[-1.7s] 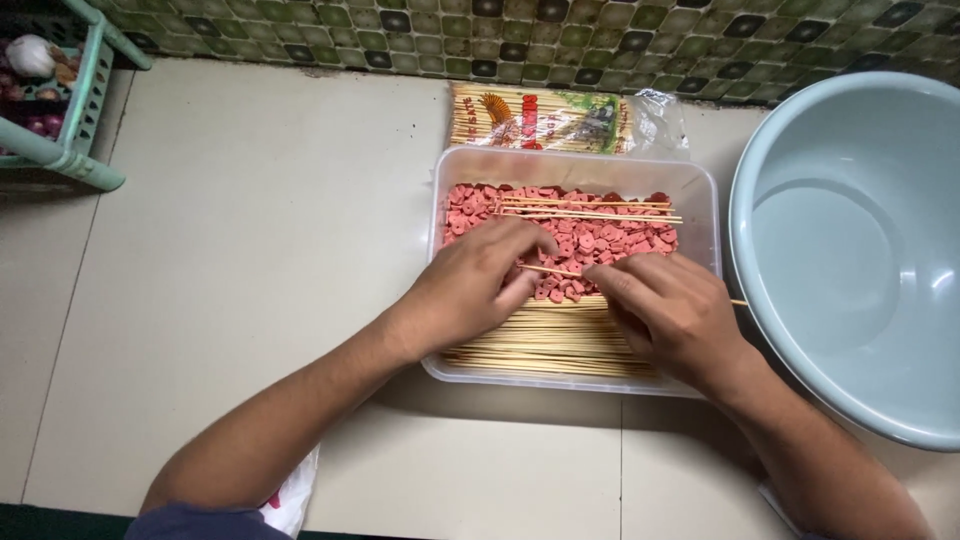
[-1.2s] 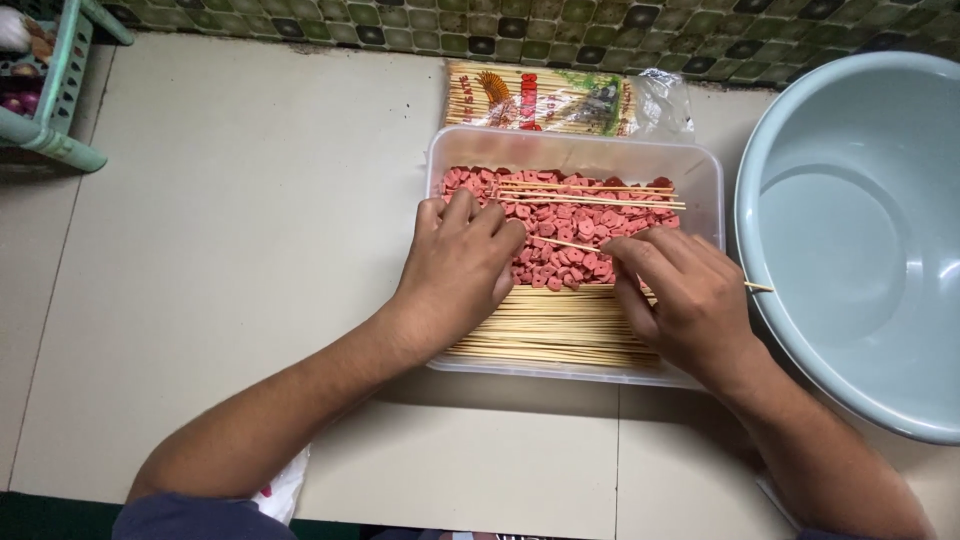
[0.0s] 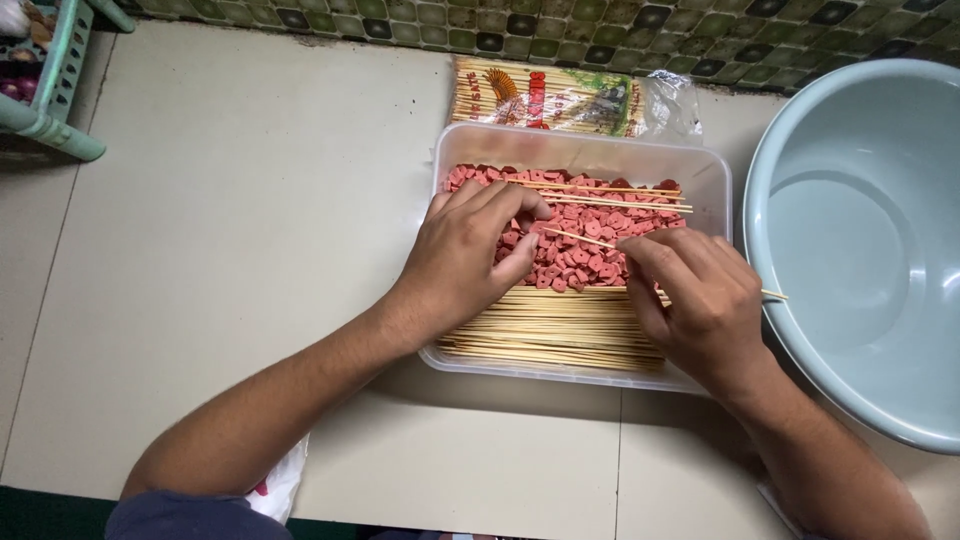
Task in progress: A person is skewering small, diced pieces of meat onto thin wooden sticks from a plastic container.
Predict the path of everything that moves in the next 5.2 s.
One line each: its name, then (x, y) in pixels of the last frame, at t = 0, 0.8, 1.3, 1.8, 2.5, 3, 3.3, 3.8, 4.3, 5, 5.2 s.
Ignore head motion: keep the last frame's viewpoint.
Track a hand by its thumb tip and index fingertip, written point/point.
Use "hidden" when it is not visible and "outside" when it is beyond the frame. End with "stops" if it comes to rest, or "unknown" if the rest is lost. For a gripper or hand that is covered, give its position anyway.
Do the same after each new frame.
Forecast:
thin wooden skewer: (663, 262) (665, 261) (664, 260) (666, 257) (606, 200) stops
small pink meat slice: (533, 224) (547, 227) (552, 229) (554, 229) (508, 196) (504, 194) (503, 193) (506, 194) hidden hidden hidden
left hand: (531, 244)/(541, 219) (542, 237)/(552, 210) (550, 241)/(554, 213) (541, 233)/(543, 222) (504, 200)/(506, 193) (493, 198)/(490, 191) (491, 200)/(488, 191) (493, 197)/(495, 183) (540, 303)/(541, 286) (525, 322)/(527, 299) (525, 321)/(524, 303)
right hand: (629, 257)/(626, 249) (631, 256)/(623, 246) (632, 257)/(625, 245) (633, 249)/(624, 242) (644, 233)/(632, 209) (625, 253)/(618, 215) (619, 258)/(617, 216) (621, 254)/(618, 212) (605, 292)/(592, 276) (594, 316)/(593, 305) (591, 322)/(589, 307)

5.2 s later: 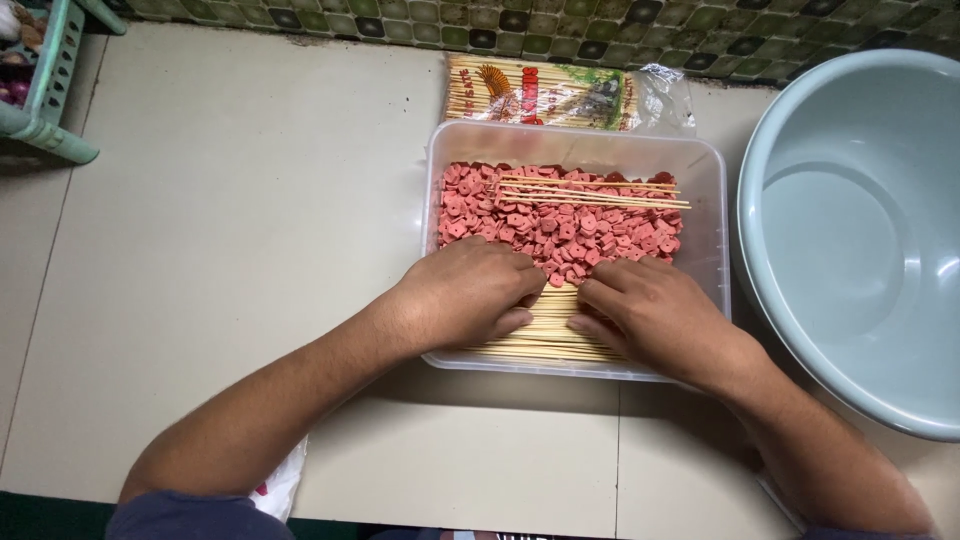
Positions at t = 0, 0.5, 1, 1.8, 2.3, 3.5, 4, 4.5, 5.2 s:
thin wooden skewer: hidden hidden (616, 240) (659, 261) (658, 258) (664, 255) (664, 261) (663, 257) (651, 235)
left hand: (520, 317)/(518, 299) (523, 300)/(517, 285) (502, 231)/(502, 218) (502, 267)/(511, 250) (495, 260)/(510, 251) (529, 233)/(540, 223) (534, 244)/(540, 234) (529, 238)/(536, 222) (517, 237)/(519, 226)
right hand: (586, 316)/(584, 301) (588, 297)/(594, 293) (625, 245)/(622, 236) (611, 267)/(604, 255) (613, 264)/(606, 249) (619, 246)/(618, 241) (616, 255)/(612, 249) (621, 253)/(615, 244) (634, 233)/(627, 227)

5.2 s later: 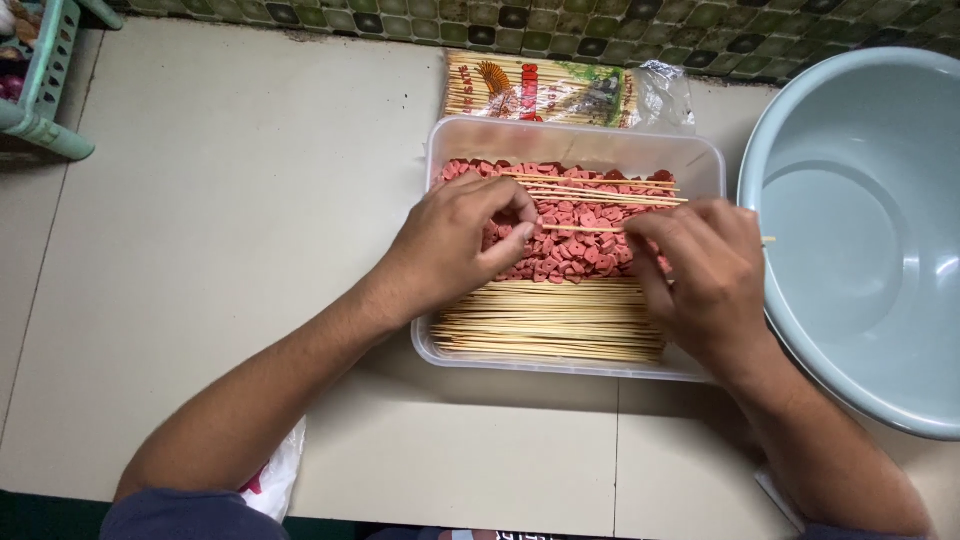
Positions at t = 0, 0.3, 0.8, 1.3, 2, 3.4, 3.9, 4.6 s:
thin wooden skewer: (653, 234) (619, 216) (597, 198) (595, 194) (594, 205) stops
thin wooden skewer: hidden hidden hidden hidden hidden (568, 287) (619, 248) (662, 264)
small pink meat slice: (537, 225) (511, 194) (502, 188) hidden hidden hidden hidden hidden
left hand: (519, 235)/(521, 225) (498, 195)/(497, 188) (493, 191)/(490, 184) (491, 192)/(490, 184) (533, 271)/(540, 248) (527, 293)/(514, 280) (506, 252)/(511, 231) (522, 263)/(533, 242)
right hand: (635, 233)/(628, 226) (661, 229)/(647, 234) (618, 242)/(615, 200) (613, 251)/(611, 201) (633, 283)/(624, 265) (593, 295)/(590, 285) (622, 254)/(608, 243) (619, 262)/(609, 249)

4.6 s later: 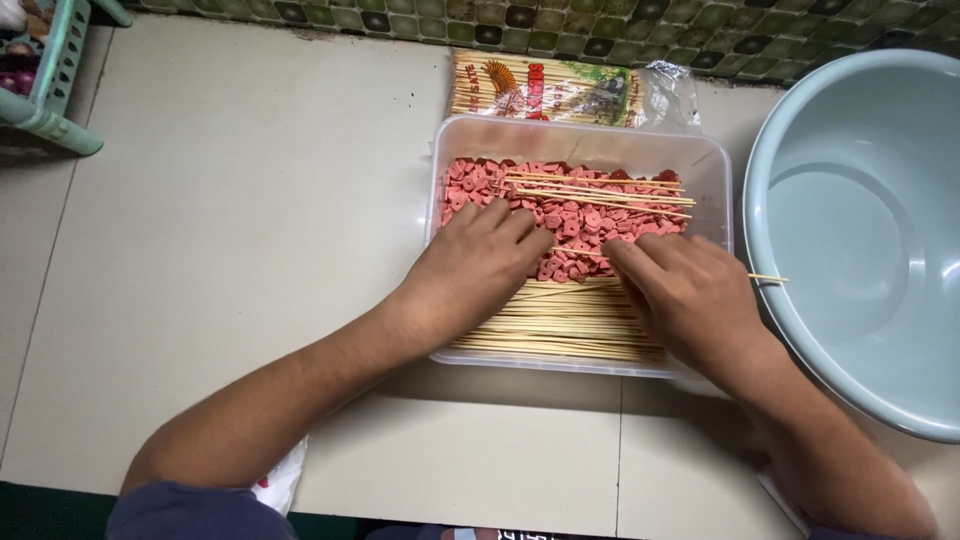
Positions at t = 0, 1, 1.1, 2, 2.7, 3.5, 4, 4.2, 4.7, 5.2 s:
thin wooden skewer: (667, 264) (681, 276) (676, 276) (671, 281) (667, 281) (615, 212) (605, 213) stops
small pink meat slice: hidden (555, 223) (555, 223) (556, 228) (555, 235) (509, 198) (505, 198) (506, 200) (505, 201) hidden
left hand: (526, 262)/(538, 241) (544, 232)/(540, 224) (544, 233)/(540, 222) (546, 235)/(547, 226) (541, 240)/(544, 231) (494, 211)/(492, 197) (498, 202)/(491, 193) (497, 204)/(490, 196) (499, 201)/(485, 196) (508, 205)/(492, 197)
right hand: (624, 262)/(614, 248) (653, 264)/(628, 227) (647, 268)/(625, 231) (638, 272)/(617, 238) (634, 275)/(610, 240) (657, 219)/(640, 206) (640, 240)/(631, 215) (640, 238)/(627, 212) (635, 239)/(622, 213) (630, 234)/(624, 217)

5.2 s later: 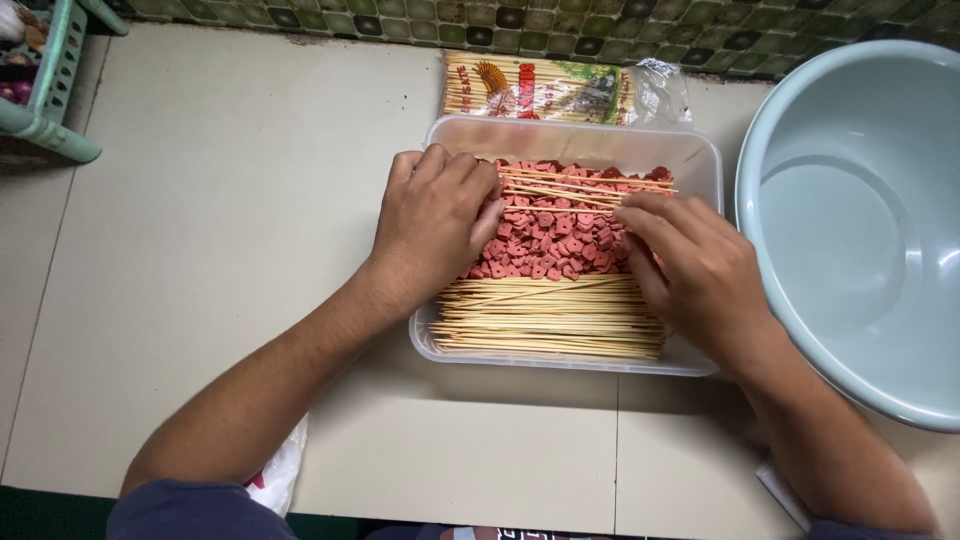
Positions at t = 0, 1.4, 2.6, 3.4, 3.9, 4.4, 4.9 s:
thin wooden skewer: hidden hidden (598, 284) (647, 284) (657, 280) stops
left hand: (500, 204)/(484, 196) (520, 309)/(519, 283) (528, 291)/(518, 274) (518, 266)/(511, 254) (473, 244)/(485, 229) (500, 243)/(502, 227) (530, 239)/(531, 228)
right hand: (621, 230)/(614, 213) (579, 310)/(570, 291) (578, 302)/(569, 278) (592, 273)/(581, 268) (599, 269)/(589, 260) (599, 267)/(589, 255) (609, 263)/(599, 246)

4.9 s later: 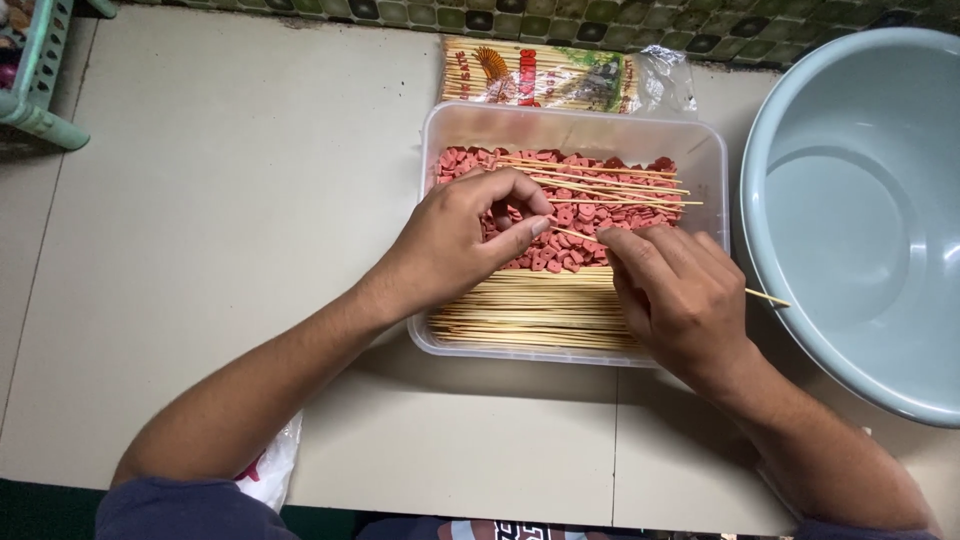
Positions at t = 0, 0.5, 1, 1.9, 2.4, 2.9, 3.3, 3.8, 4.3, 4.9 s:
thin wooden skewer: (669, 266) (671, 264) (669, 266) (618, 219) (604, 208) (600, 200) (597, 198) (598, 199) (595, 199) (594, 206)
small pink meat slice: (550, 219) (553, 222) (554, 231) (499, 181) (505, 195) (502, 199) hidden hidden hidden hidden
left hand: (536, 227)/(537, 215) (535, 228)/(541, 221) (536, 240)/(541, 227) (483, 190)/(480, 177) (495, 194)/(493, 182) (495, 193)/(490, 181) (497, 191)/(495, 177) (493, 220)/(495, 185) (487, 210)/(494, 179) (529, 296)/(530, 271)
right hand: (616, 252)/(607, 235) (614, 256)/(606, 235) (612, 255)/(600, 238) (642, 227)/(630, 213) (635, 225)/(625, 192) (620, 239)/(610, 201) (616, 240)/(609, 203) (612, 242)/(607, 208) (610, 242)/(608, 209) (606, 269)/(599, 251)

